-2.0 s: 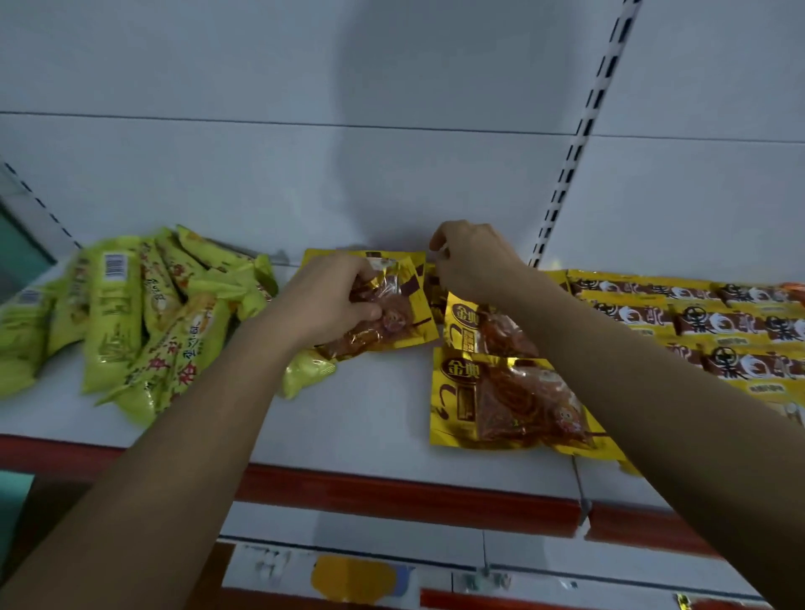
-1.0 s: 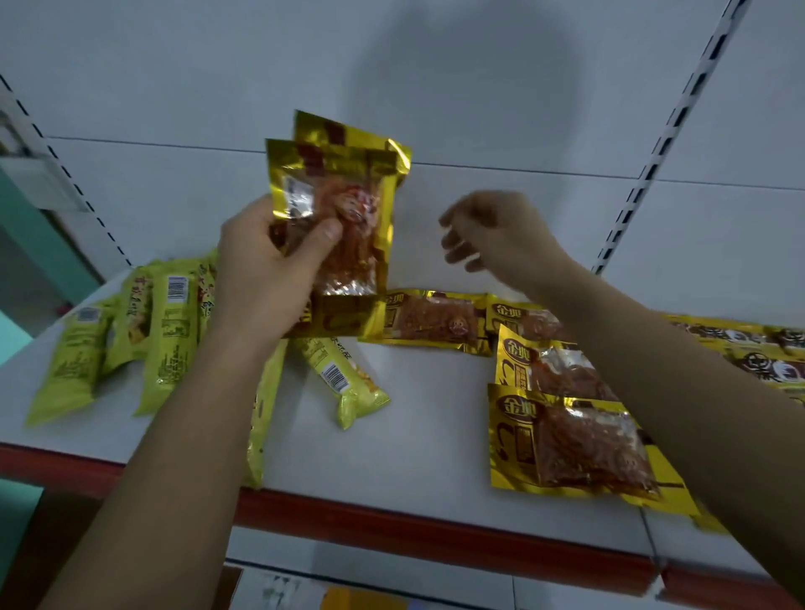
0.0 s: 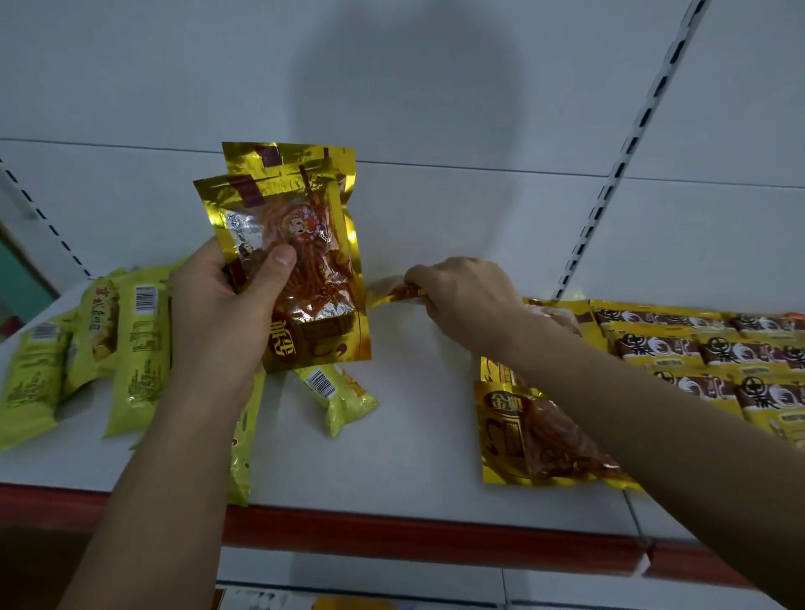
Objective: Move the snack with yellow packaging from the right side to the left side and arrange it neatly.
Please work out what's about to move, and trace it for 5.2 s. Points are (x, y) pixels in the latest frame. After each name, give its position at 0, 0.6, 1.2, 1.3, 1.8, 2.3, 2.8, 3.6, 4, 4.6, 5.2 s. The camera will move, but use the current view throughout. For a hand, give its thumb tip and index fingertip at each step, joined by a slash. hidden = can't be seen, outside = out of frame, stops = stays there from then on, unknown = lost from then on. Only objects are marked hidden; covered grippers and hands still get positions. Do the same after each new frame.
gold pouch of red snack strips: (289, 268) (340, 304) (426, 281) (426, 289) (426, 356) (414, 367) (421, 370) stops
gold pouch of red snack strips: (292, 161) (348, 198) (308, 332) (307, 330) (328, 350) (357, 301) (424, 309) (437, 366) (433, 439) (419, 466) (400, 475)
gold pouch of red snack strips: (400, 293) (426, 313) stops
left hand: (287, 249)/(283, 229) (338, 275)/(335, 267) (330, 237)/(328, 270) (342, 244)/(334, 270) (372, 304)/(352, 302) (384, 279)/(344, 268) (401, 297)/(402, 276) (363, 327)/(361, 320) (382, 375)/(377, 374) (374, 405)/(363, 384) (300, 391)/(357, 357)
right hand: (426, 288)/(410, 277) (442, 252)/(428, 250) (501, 245)/(498, 237) (496, 262)/(495, 261) (477, 337)/(488, 304) (468, 352)/(481, 318) (480, 260)/(453, 268) (524, 323)/(528, 326) (508, 406)/(529, 433) (483, 433)/(519, 443) (428, 496)/(438, 448)

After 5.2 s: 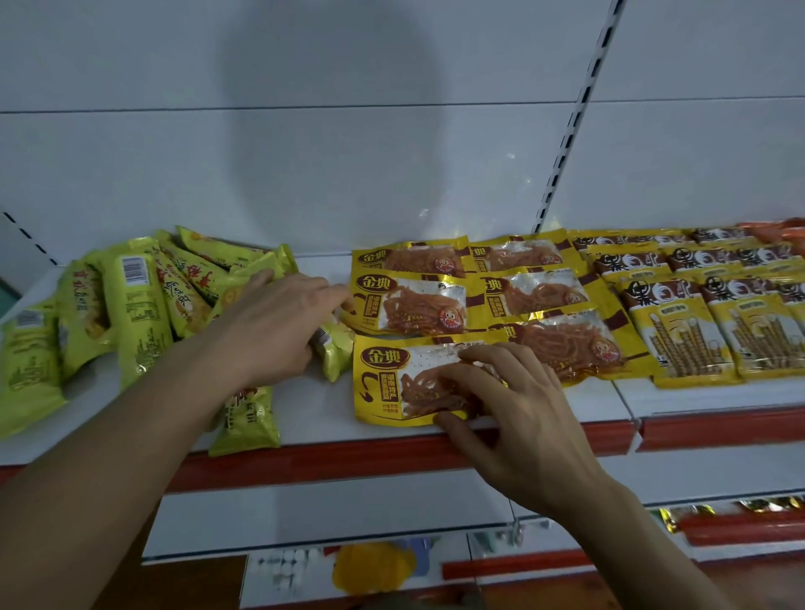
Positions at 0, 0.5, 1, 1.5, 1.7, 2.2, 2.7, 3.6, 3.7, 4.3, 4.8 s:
gold pouch of red snack strips: (425, 380) (351, 382) stops
yellow-green wrapped snack bar: (332, 346) (304, 320) (295, 311) (297, 289) (283, 241) (311, 226) (208, 249) (22, 381) (25, 369) (34, 351) (14, 330)
yellow-green wrapped snack bar: (248, 415) (248, 415) (248, 415) (248, 415) (248, 415) (279, 347) (157, 296) outside outside outside outside
yellow-green wrapped snack bar: (138, 312) (138, 312) (138, 312) (138, 312) (138, 312) (138, 312) (138, 312) (81, 311) (71, 310) outside outside
yellow-green wrapped snack bar: (83, 312) (83, 312) (83, 312) (83, 312) (83, 312) (83, 312) (83, 312) (83, 312) (77, 306) (11, 315) (11, 315)
left hand: (307, 341)/(357, 303) (296, 325)/(330, 306) (302, 327)/(328, 296) (303, 314)/(324, 267) (289, 272)/(271, 223) (320, 344)/(276, 305) (194, 249)/(256, 247) (14, 315)/outside (31, 310)/outside (54, 316)/(20, 239) (15, 277)/(8, 247)
right hand: (444, 413)/(446, 372) (439, 387)/(448, 351) (390, 338)/(396, 320) (406, 334)/(405, 306) (364, 299)/(375, 235) (321, 254)/(342, 248) (245, 278)/(245, 254) (56, 343)/(150, 279) (55, 350)/(143, 281) (53, 271)/(92, 217) (25, 241)/(90, 245)

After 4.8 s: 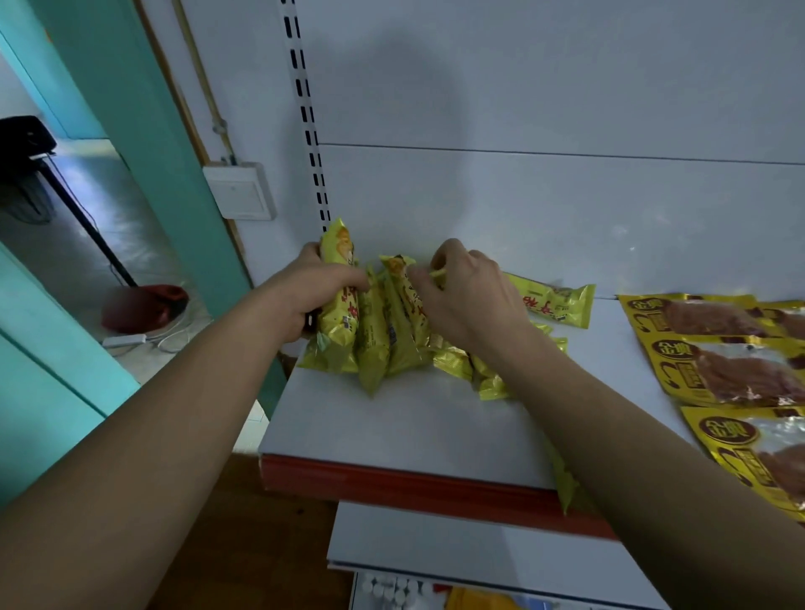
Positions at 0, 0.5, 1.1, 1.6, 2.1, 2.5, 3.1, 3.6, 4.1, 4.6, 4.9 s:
yellow-green wrapped snack bar: (372, 337) (370, 350) (366, 359) hidden hidden hidden (424, 199) (620, 341) (520, 299) (541, 291) (540, 296)
yellow-green wrapped snack bar: (337, 296) (357, 292) (364, 291) (387, 293) (367, 280) (346, 265) (408, 221) (579, 343) (497, 292) (533, 289) (537, 291)
yellow-green wrapped snack bar: (548, 299) (548, 299) (548, 299) (495, 276) (491, 281) (510, 285) (611, 241) outside (761, 242) (677, 275) (689, 273)
yellow-green wrapped snack bar: (517, 307) (517, 307) hidden hidden (475, 340) (496, 341) stops
yellow-green wrapped snack bar: (566, 475) (589, 418) (441, 275) (472, 294) (439, 291) (507, 326) stops
yellow-green wrapped snack bar: (421, 308) (427, 313) (427, 313) (419, 323) (380, 321) (378, 313) hidden hidden hidden hidden hidden
left hand: (376, 290)/(348, 260) (402, 267)/(359, 247) (410, 251)/(364, 242) (457, 273)/(384, 240) (426, 269)/(386, 235) (381, 240)/(361, 212) (438, 166)/(428, 172) (595, 295)/(643, 322) (545, 249)/(524, 277) (566, 275)/(540, 298) (573, 281)/(546, 301)
right hand: (412, 261)/(437, 268) (543, 406)/(559, 340) (439, 263)/(433, 268) (483, 289)/(507, 292) (477, 303)/(500, 315) (522, 294)/(530, 277) (604, 254)/(582, 256) (698, 257)/(673, 248) (703, 246)/(706, 270) (629, 290)/(632, 281) (633, 284)/(634, 282)

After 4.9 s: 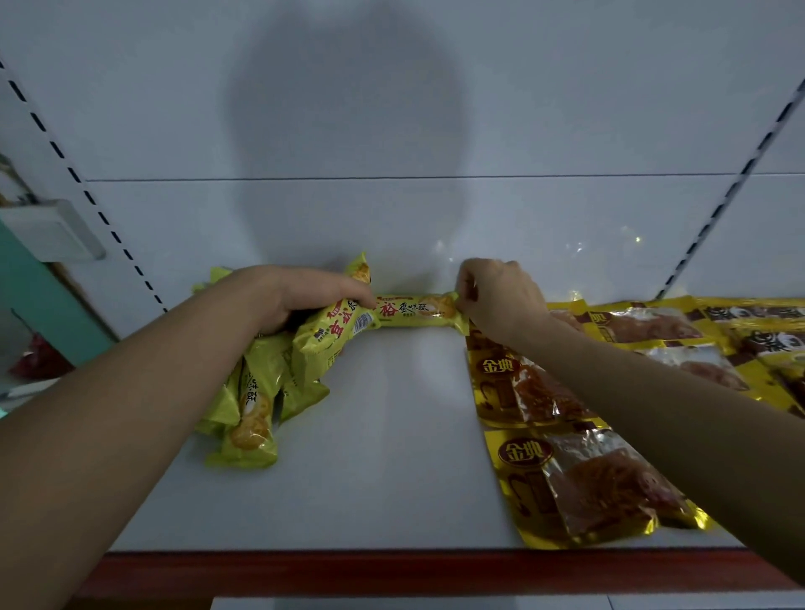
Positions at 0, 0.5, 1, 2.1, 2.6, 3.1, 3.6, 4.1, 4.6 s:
yellow-green wrapped snack bar: (352, 327) (340, 291) (328, 371) (369, 325) (415, 274) (404, 270) (396, 314) (394, 339) (397, 338)
yellow-green wrapped snack bar: (327, 327) (305, 299) (269, 350) (275, 361) (257, 365) (258, 324) (308, 262) (340, 295) (347, 294)
yellow-green wrapped snack bar: (413, 309) (371, 330) stops
left hand: (382, 308)/(363, 330) (364, 271)/(347, 300) (314, 274)/(383, 306) (329, 301)/(331, 291) (330, 316)/(302, 309) (313, 276)/(305, 268) (325, 294)/(314, 289) (322, 316)/(319, 304) (324, 320)/(326, 312)
right hand: (470, 300)/(466, 299) (463, 282)/(483, 295) (384, 283)/(371, 281) (377, 324)/(388, 241) (463, 235)/(465, 232) (497, 226)/(489, 245) (475, 301)/(486, 316) (455, 329)/(476, 343) (455, 326)/(478, 340)

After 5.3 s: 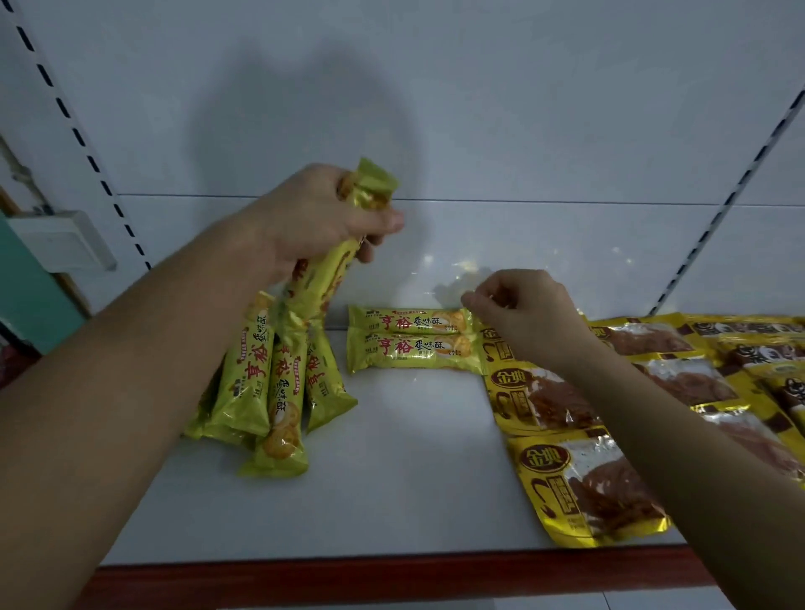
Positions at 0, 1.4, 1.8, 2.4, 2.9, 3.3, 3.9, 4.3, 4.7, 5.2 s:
yellow-green wrapped snack bar: (335, 245) (429, 334) (437, 288) (433, 305) (432, 367) (425, 376) (423, 374) (409, 374) stops
yellow-green wrapped snack bar: (327, 381) (327, 381) (327, 381) (327, 381) (327, 381) (327, 381) (327, 381) (327, 381) (327, 381) (247, 381)
yellow-green wrapped snack bar: (248, 367) (248, 367) (248, 367) (248, 367) (248, 367) (248, 367) (248, 367) (241, 362) (241, 356) (228, 355)
left hand: (403, 225)/(388, 226) (373, 296)/(377, 290) (355, 326)/(361, 304) (351, 296)/(342, 303) (368, 347)/(355, 354) (358, 357)/(345, 367) (357, 364)/(340, 370) (331, 343)/(335, 325) (276, 361)/(240, 312) (262, 367)/(226, 305)
right hand: (465, 292)/(478, 311) (434, 292)/(431, 294) (495, 269)/(487, 272) (513, 283)/(514, 305) (495, 353)/(506, 360) (489, 364)/(508, 366) (482, 360)/(492, 374) (444, 346)/(459, 339) (306, 380)/(319, 346) (294, 386)/(300, 356)

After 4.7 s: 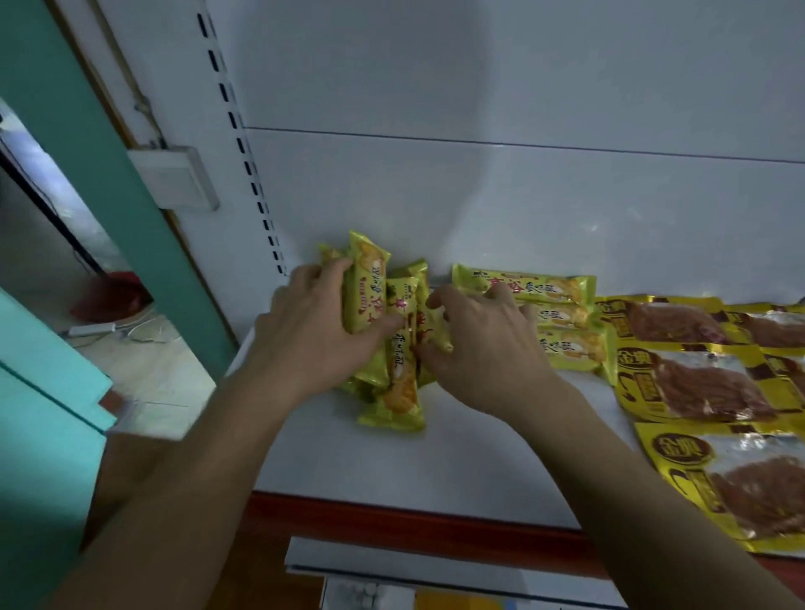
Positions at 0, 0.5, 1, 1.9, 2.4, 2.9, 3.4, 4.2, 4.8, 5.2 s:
yellow-green wrapped snack bar: (430, 321) (409, 331) (470, 270) (596, 325) (603, 365) (572, 386) (569, 380) (551, 378) stops
yellow-green wrapped snack bar: (399, 358) (399, 358) (399, 358) (399, 358) (399, 358) (399, 358) (399, 358) (399, 358) (409, 345) (474, 307)
yellow-green wrapped snack bar: (366, 306) (355, 304) (380, 296) (390, 308) (390, 308) (390, 308) (390, 308) (398, 312) (381, 317) (387, 333)
left hand: (404, 315)/(357, 261) (386, 319)/(343, 253) (420, 270)/(403, 244) (491, 310)/(484, 321) (473, 330)/(458, 327) (458, 342)/(458, 337) (455, 340)/(460, 328) (389, 319)/(393, 294) (362, 319)/(364, 305) (369, 305)/(377, 292)
right hand: (423, 337)/(434, 304) (407, 342)/(414, 312) (503, 290)/(515, 291) (669, 302)/(660, 309) (659, 341)/(658, 350) (618, 363)/(624, 344) (610, 362)/(614, 347) (547, 348)/(549, 334) (368, 395)/(412, 340) (485, 306)/(497, 290)

